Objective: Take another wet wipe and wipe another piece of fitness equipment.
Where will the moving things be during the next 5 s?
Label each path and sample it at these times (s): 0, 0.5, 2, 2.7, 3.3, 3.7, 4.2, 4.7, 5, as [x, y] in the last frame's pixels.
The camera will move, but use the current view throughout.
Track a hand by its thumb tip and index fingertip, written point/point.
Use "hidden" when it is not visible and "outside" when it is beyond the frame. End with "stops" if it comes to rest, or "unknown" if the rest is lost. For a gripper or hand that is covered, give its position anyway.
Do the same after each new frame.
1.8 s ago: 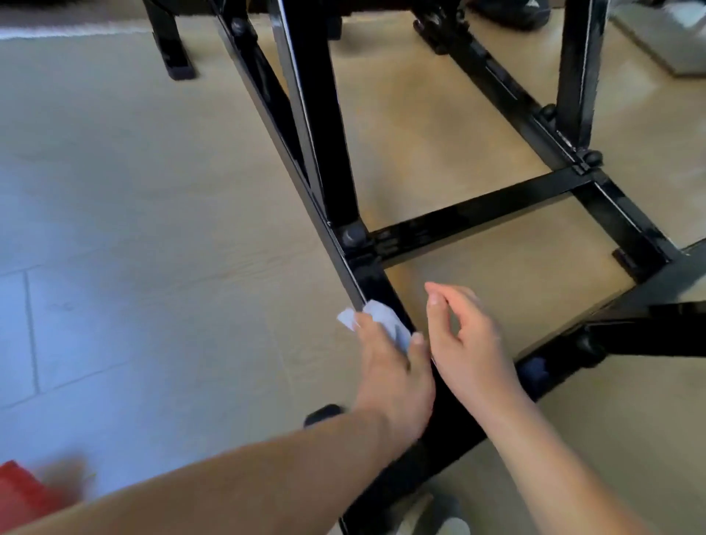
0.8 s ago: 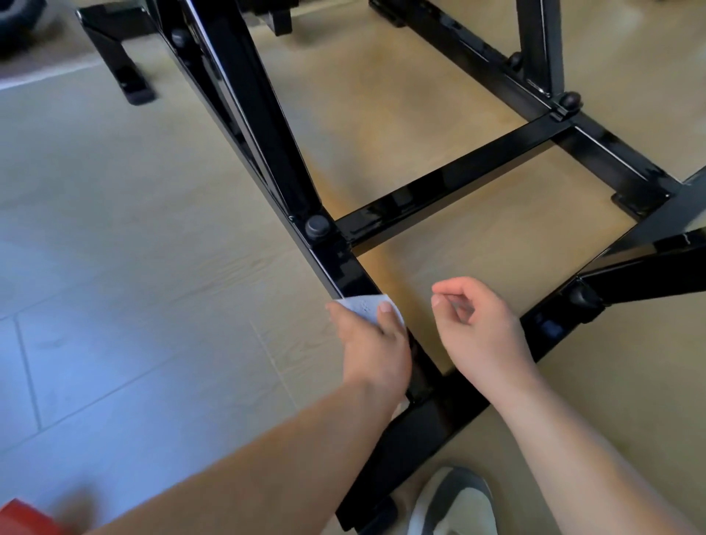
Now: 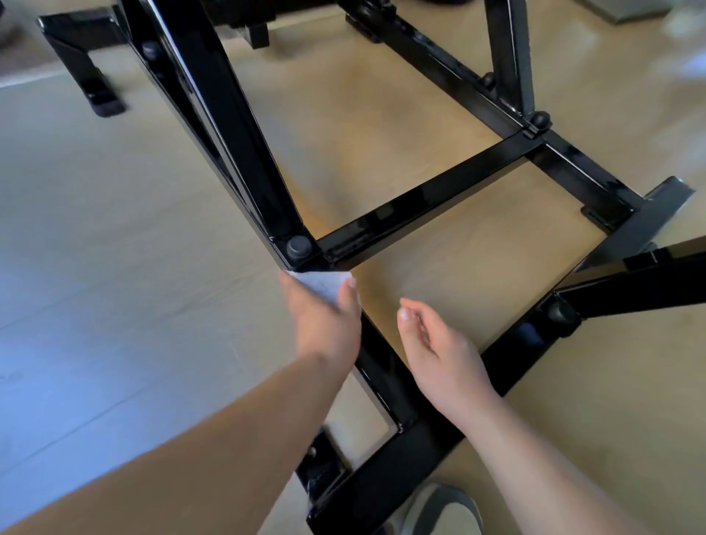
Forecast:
white wet wipe: [322, 286] [311, 271] [184, 345] [148, 271] [143, 238] [240, 211] [227, 205] [197, 159] [210, 189]
left hand: [353, 281]/[307, 274] [331, 261]/[289, 261] [173, 336]/[212, 336] [134, 266]/[167, 278] [105, 202]/[135, 235] [236, 207]/[245, 206] [238, 199]/[253, 194] [202, 143]/[232, 162] [221, 173]/[227, 183]
right hand: [405, 312]/[399, 301] [403, 323]/[399, 312] [229, 314]/[285, 334] [243, 220]/[276, 201] [257, 222]/[275, 216] [253, 226]/[279, 212] [262, 215]/[284, 218] [259, 184]/[297, 218] [256, 187]/[288, 203]

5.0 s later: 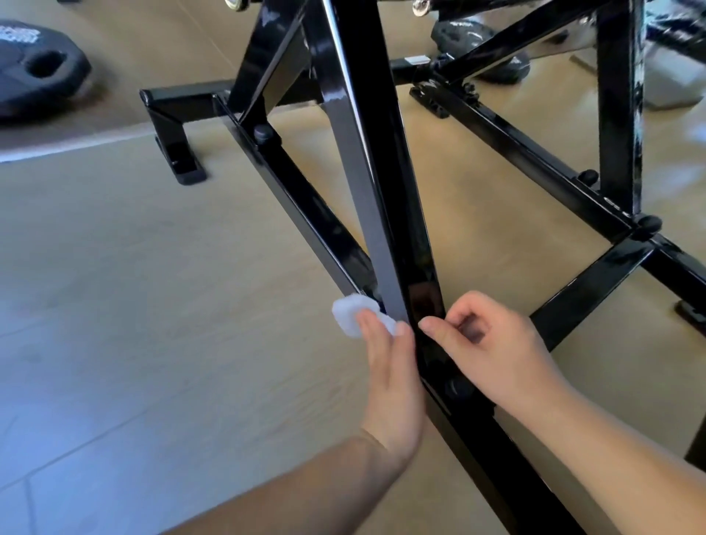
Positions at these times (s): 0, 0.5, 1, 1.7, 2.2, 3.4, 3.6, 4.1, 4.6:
white wet wipe: [360, 314] [337, 259] [326, 228] [288, 195] [270, 166] [284, 177] [287, 183] [326, 240] [294, 190]
left hand: [396, 311]/[363, 297] [357, 295]/[340, 261] [322, 242]/[333, 220] [262, 238]/[282, 214] [228, 256]/[220, 230] [221, 260]/[220, 229] [219, 260]/[219, 228] [221, 264]/[218, 232] [221, 257]/[219, 227]
right hand: [424, 322]/[455, 340] [398, 256]/[401, 245] [332, 247]/[353, 222] [283, 191]/[297, 173] [264, 169]/[284, 134] [273, 181]/[307, 155] [277, 189]/[307, 158] [313, 242]/[347, 204] [281, 194]/[312, 171]

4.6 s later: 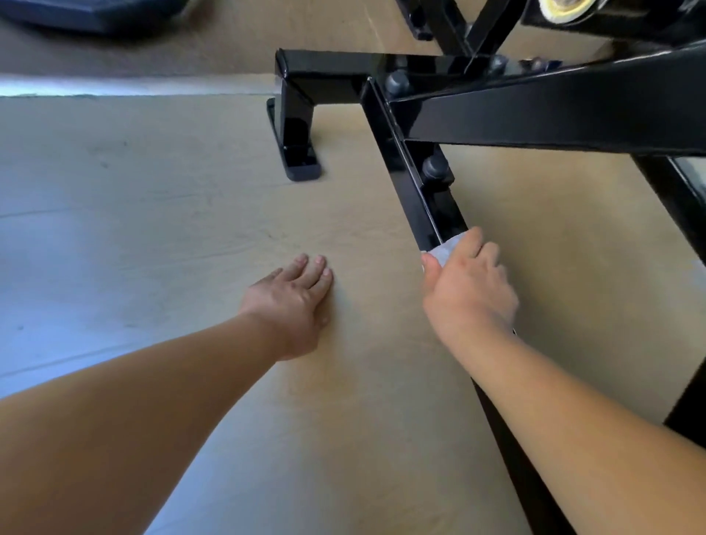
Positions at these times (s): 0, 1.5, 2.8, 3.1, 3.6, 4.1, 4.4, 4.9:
white wet wipe: [447, 250] [451, 268] [299, 70] [362, 78] [400, 79] [390, 77] [384, 76] [270, 52]
left hand: [329, 306]/[330, 260] [355, 273]/[355, 234] [236, 93]/[235, 72] [251, 73]/[257, 54] [294, 45]/[287, 59] [291, 38]/[281, 60] [270, 60]/[277, 53] [242, 28]/[264, 53]
right hand: [430, 253]/[477, 231] [434, 264]/[492, 231] [281, 47]/[297, 26] [340, 42]/[367, 44] [383, 48]/[416, 45] [317, 36]/[341, 34] [367, 41]/[404, 42] outside/[270, 27]

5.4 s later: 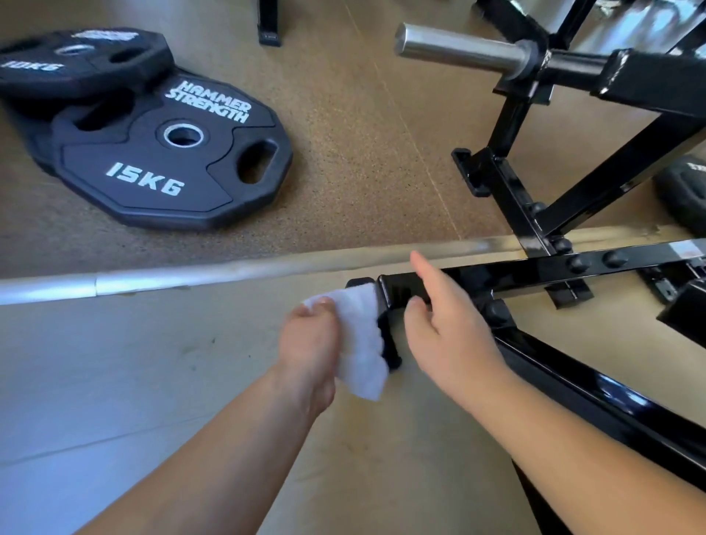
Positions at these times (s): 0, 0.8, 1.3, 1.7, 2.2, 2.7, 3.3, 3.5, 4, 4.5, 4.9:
white wet wipe: [355, 336] [388, 290] [368, 277] [340, 300] [363, 280] [357, 283] [387, 354] [401, 357] [404, 364] [394, 330] [528, 289]
left hand: [323, 304]/[346, 310] [386, 280]/[367, 274] [366, 267]/[372, 277] [320, 262]/[340, 287] [349, 323]/[375, 285] [375, 353]/[377, 281] [375, 382]/[395, 369] [412, 387]/[399, 351] [383, 378]/[407, 350] [350, 325]/[381, 307] [529, 287]/[545, 290]
right hand: [414, 297]/[414, 250] [419, 274]/[406, 257] [421, 273]/[407, 254] [408, 282]/[405, 259] [411, 286]/[407, 261] [410, 287]/[407, 260] [415, 278]/[408, 255] [461, 309]/[464, 294] [461, 316]/[466, 295] [491, 317]/[480, 283] [596, 392]/[615, 370]

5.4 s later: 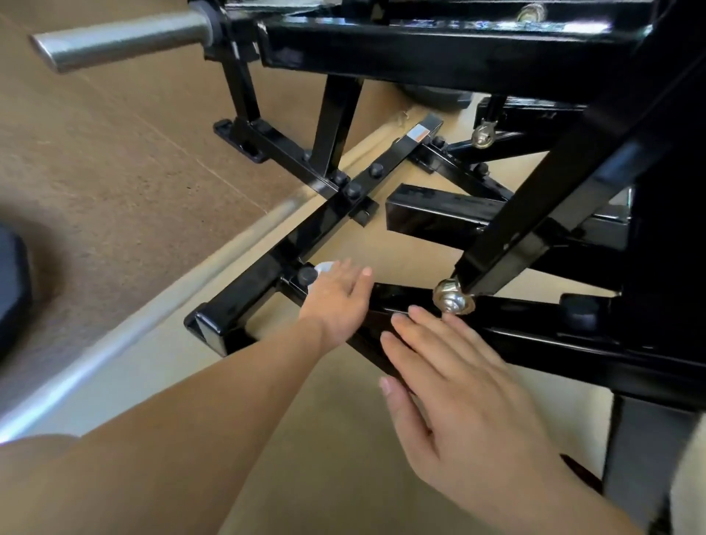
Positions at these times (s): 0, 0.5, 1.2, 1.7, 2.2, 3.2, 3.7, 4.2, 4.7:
white wet wipe: [327, 270] [389, 284] [554, 300] outside outside outside outside hidden hidden
left hand: [362, 270]/[368, 289] [385, 290]/[381, 250] [547, 344]/[533, 295] outside outside outside outside unknown
right hand: [391, 376]/[389, 341] [573, 388]/[638, 308] outside outside outside outside unknown

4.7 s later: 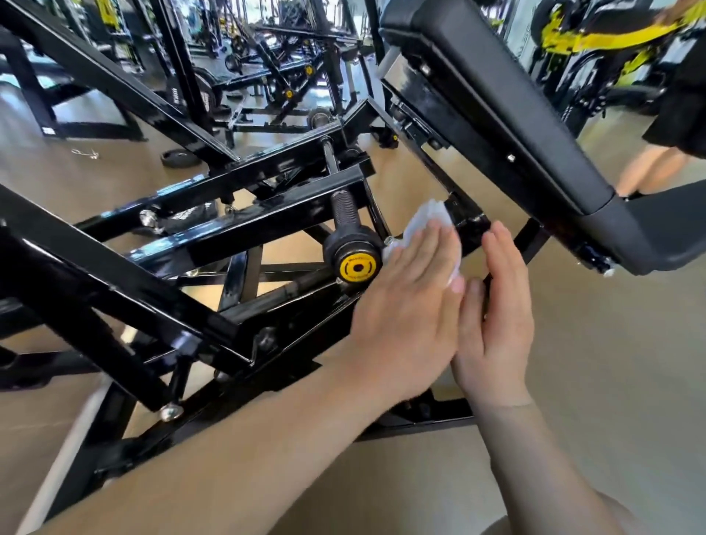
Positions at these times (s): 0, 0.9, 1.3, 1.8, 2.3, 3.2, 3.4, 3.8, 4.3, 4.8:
white wet wipe: [428, 231] [284, 278] [280, 235] [276, 187] [266, 207] [252, 207] [249, 206] [295, 244] [295, 291] [117, 423]
left hand: [453, 273]/[447, 227] [256, 259]/[285, 281] [329, 192]/[328, 170] [295, 204]/[294, 188] [262, 221]/[274, 207] [326, 208]/[337, 184] [236, 200]/[248, 222] [303, 261]/[314, 252] [290, 295]/[296, 292] [59, 433]/[96, 440]
right hand: [473, 279]/[488, 240] [333, 179]/[342, 213] [342, 179]/[346, 184] [314, 177]/[324, 182] [307, 188]/[317, 171] [316, 158]/[324, 171] [316, 157]/[318, 161] [298, 185]/[312, 177] [315, 222]/[325, 234] [124, 292]/[155, 244]

